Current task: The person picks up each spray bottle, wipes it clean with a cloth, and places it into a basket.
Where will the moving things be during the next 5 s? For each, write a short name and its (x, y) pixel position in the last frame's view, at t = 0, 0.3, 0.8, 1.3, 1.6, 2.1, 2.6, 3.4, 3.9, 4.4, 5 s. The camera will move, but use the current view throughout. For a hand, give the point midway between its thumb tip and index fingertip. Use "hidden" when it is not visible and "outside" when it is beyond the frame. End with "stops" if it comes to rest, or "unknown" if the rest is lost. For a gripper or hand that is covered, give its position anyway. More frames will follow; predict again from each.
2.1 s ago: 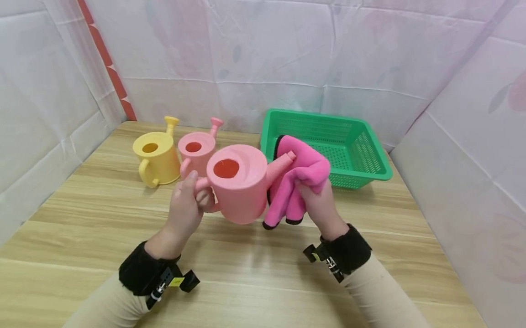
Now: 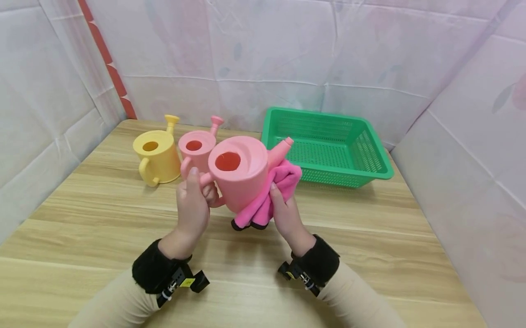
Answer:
large pink watering can: (241, 174) (240, 172) (237, 165) (243, 168) (233, 174) (225, 182) (231, 191) (232, 184) (229, 180) (225, 175) (220, 170)
pink cloth with black trim: (270, 193) (267, 193) (257, 184) (259, 185) (258, 183) (257, 185) (265, 194) (266, 194) (263, 202) (250, 195) (253, 192)
left hand: (208, 180) (208, 185) (211, 183) (228, 194) (236, 207) (243, 214) (244, 226) (238, 215) (255, 225) (256, 238) (243, 212)
right hand: (275, 180) (270, 190) (256, 190) (255, 189) (249, 186) (251, 177) (259, 169) (265, 197) (257, 190) (245, 184) (250, 177)

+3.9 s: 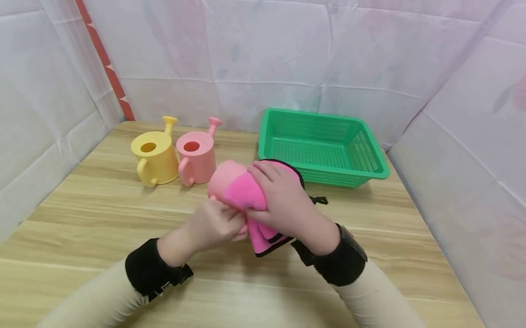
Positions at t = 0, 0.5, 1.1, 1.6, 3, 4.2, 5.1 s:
large pink watering can: (226, 179) (222, 175) (217, 170) (217, 169) (218, 167) (224, 181) (219, 184)
pink cloth with black trim: (260, 201) (247, 195) (250, 192) (250, 192) (253, 192) (253, 184) (252, 197)
left hand: (252, 224) (253, 237) (240, 211) (241, 210) (237, 204) (253, 217) (252, 227)
right hand: (254, 189) (242, 184) (247, 177) (247, 174) (247, 175) (241, 173) (243, 183)

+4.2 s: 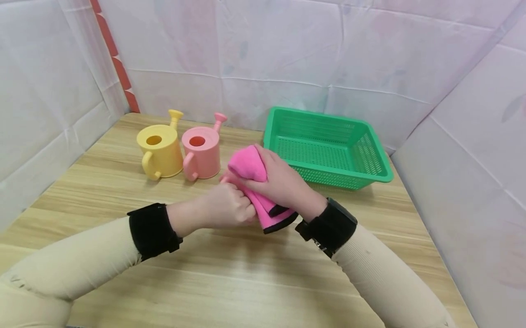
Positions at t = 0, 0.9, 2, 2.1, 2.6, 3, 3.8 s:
large pink watering can: (229, 178) (225, 180) (220, 173) (219, 174) (217, 170) (216, 166) (217, 164)
pink cloth with black trim: (258, 181) (257, 195) (247, 200) (245, 201) (243, 190) stops
left hand: (257, 215) (256, 224) (242, 216) (240, 217) (246, 228) (241, 211) (241, 208)
right hand: (247, 170) (248, 180) (247, 191) (246, 191) (237, 173) (243, 175) (246, 177)

